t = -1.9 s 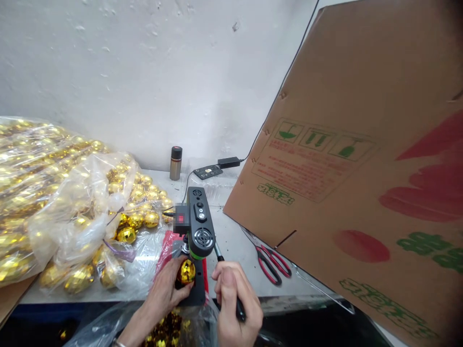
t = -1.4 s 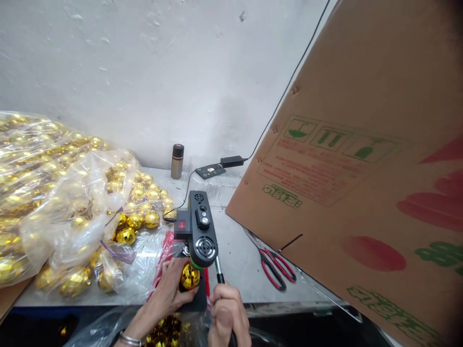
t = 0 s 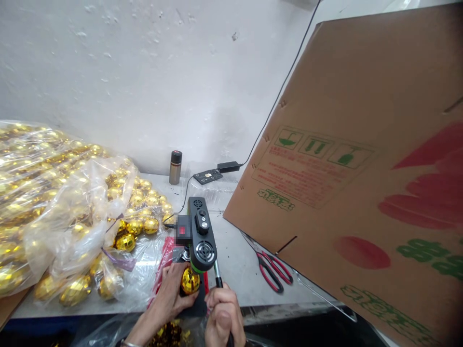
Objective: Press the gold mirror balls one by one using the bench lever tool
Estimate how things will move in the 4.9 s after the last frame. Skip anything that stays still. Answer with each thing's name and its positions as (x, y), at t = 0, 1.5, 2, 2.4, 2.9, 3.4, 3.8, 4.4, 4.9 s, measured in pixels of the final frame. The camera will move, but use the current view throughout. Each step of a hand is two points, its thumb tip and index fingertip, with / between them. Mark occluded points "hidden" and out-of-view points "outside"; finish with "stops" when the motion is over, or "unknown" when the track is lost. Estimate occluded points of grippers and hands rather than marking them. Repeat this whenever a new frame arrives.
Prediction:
black bench lever press: (200, 248) (198, 248) (201, 247) (202, 247) (202, 248) (202, 249) (201, 249) (201, 257) (200, 257)
gold mirror ball: (150, 226) (161, 234) (178, 276) (189, 281) (191, 282) (191, 282) (190, 283) (189, 286) (179, 297)
left hand: (192, 292)/(192, 274) (167, 235)/(165, 229) (183, 275)/(176, 263) (190, 290)/(186, 269) (191, 292)/(190, 275) (191, 292)/(190, 276) (191, 291)/(191, 273) (190, 292)/(189, 271) (183, 299)/(179, 274)
right hand: (223, 311)/(205, 320) (228, 293)/(212, 323) (233, 280)/(221, 311) (231, 286)/(220, 315) (226, 310)/(208, 321) (226, 309)/(207, 320) (226, 311)/(210, 324) (225, 318)/(210, 332) (231, 303)/(216, 329)

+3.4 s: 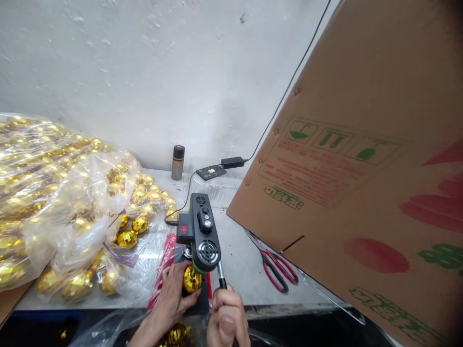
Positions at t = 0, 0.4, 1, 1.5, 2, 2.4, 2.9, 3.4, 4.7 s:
black bench lever press: (204, 247) (204, 247) (203, 255) (202, 257) (201, 255) (201, 249) (202, 245) (199, 230) (197, 231)
gold mirror ball: (192, 280) (192, 281) (190, 286) (180, 299) hidden hidden hidden hidden hidden
gold mirror ball: (140, 225) (140, 225) (140, 225) (140, 225) (140, 225) (140, 225) (140, 225) (140, 225) (151, 241)
left hand: (193, 288)/(192, 272) (193, 287)/(192, 269) (192, 288)/(191, 267) (185, 296)/(180, 269) outside/(169, 322) (176, 318)/(175, 294) (175, 317)/(176, 291) (175, 298)/(177, 277) (152, 233)/(153, 229)
right hand: (229, 310)/(209, 320) (229, 313)/(212, 325) (228, 320)/(211, 334) (235, 307)/(218, 333) (221, 294)/(229, 281) (192, 252)/(191, 240) (186, 253)/(185, 247) (186, 240)/(181, 235) (220, 283)/(212, 276)

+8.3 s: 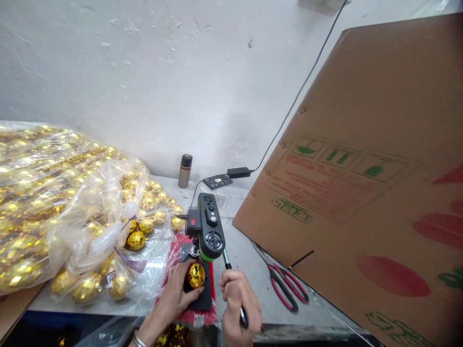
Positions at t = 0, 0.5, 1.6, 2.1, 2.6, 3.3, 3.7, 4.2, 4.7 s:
gold mirror ball: (136, 240) (134, 238) (188, 268) (194, 274) (196, 275) (196, 272) (185, 312) hidden hidden
gold mirror ball: (146, 226) (146, 226) (146, 226) (146, 226) (146, 226) (146, 226) (146, 226) (157, 236) (188, 268)
left hand: (196, 287)/(194, 264) (146, 241)/(147, 237) (191, 271)/(186, 257) (198, 283)/(191, 263) (198, 285)/(193, 265) (199, 282)/(194, 263) (191, 331)/(178, 291) (159, 239)/(159, 227) (188, 266)/(183, 255)
right hand: (232, 283)/(220, 301) (229, 286)/(219, 306) (233, 268)/(225, 288) (233, 280)/(224, 299) (228, 294)/(213, 303) (224, 300)/(209, 307) (232, 278)/(221, 296) (232, 277)/(222, 298) (235, 265)/(225, 288)

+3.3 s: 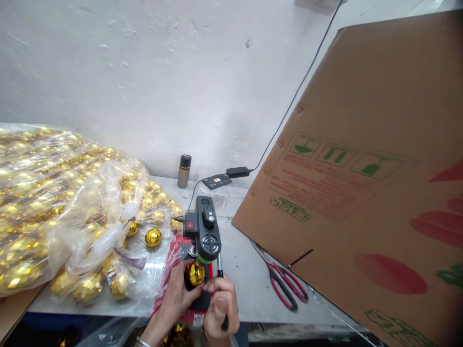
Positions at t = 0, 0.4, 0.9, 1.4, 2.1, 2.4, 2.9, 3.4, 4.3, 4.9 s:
gold mirror ball: (195, 273) (185, 313) hidden hidden hidden hidden hidden hidden hidden hidden
gold mirror ball: (153, 238) (153, 238) (156, 237) (184, 268) (195, 276) (197, 275) (196, 275) (195, 275) (194, 275) hidden
gold mirror ball: (176, 225) (176, 225) (176, 225) (176, 225) (176, 225) (176, 225) (176, 225) (176, 225) (176, 225) (166, 220)
left hand: (199, 283)/(193, 264) (191, 332)/(177, 292) (158, 240)/(159, 228) (187, 267)/(182, 256) (199, 280)/(195, 266) (197, 283)/(194, 268) (200, 284)/(196, 269) (198, 282)/(194, 269) (195, 283)/(191, 263) (169, 230)/(174, 229)
right hand: (223, 300)/(208, 308) (230, 279)/(219, 296) (231, 277)/(220, 299) (233, 265)/(223, 288) (233, 272)/(223, 291) (231, 289)/(217, 306) (227, 295)/(211, 304) (227, 297)/(211, 304) (230, 276)/(217, 289) (231, 281)/(214, 297)

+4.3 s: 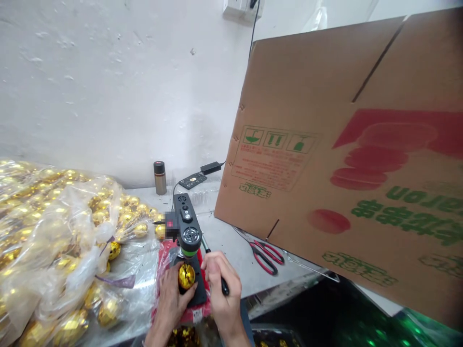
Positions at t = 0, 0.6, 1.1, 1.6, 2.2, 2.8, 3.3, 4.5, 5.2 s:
gold mirror ball: (161, 231) (150, 231) (163, 249) (180, 274) (186, 276) (187, 273) (187, 273) (187, 275) hidden
left hand: (191, 283)/(184, 266) (156, 241)/(161, 239) (167, 242)/(167, 246) (185, 274)/(178, 265) (189, 283)/(182, 267) (191, 282)/(185, 270) (190, 283)/(185, 269) (191, 284)/(185, 266) (119, 257)/(120, 240)
right hand: (212, 263)/(203, 279) (215, 268)/(203, 287) (212, 265)/(204, 285) (212, 253)/(206, 274) (212, 260)/(205, 278) (214, 277)/(204, 291) (215, 282)/(203, 292) (212, 259)/(205, 278) (212, 266)/(206, 286)

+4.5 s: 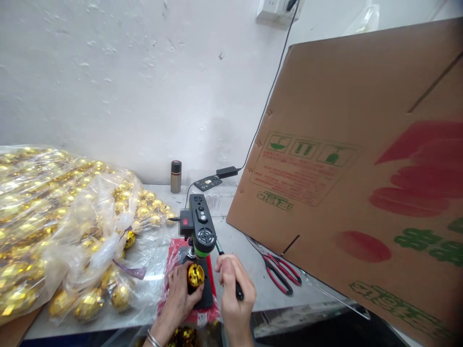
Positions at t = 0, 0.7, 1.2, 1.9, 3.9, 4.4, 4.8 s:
gold mirror ball: hidden (126, 233) (159, 248) (172, 277) hidden (188, 272) (194, 275)
left hand: (197, 284)/(192, 265) (132, 246)/(134, 230) (159, 236)/(161, 238) (168, 265)/(172, 265) unknown
right hand: (225, 263)/(216, 281) (223, 271)/(215, 290) (225, 267)/(217, 290) (217, 288)/(224, 268) (230, 287)/(224, 285) (228, 288)/(231, 272) (228, 300)/(232, 274)

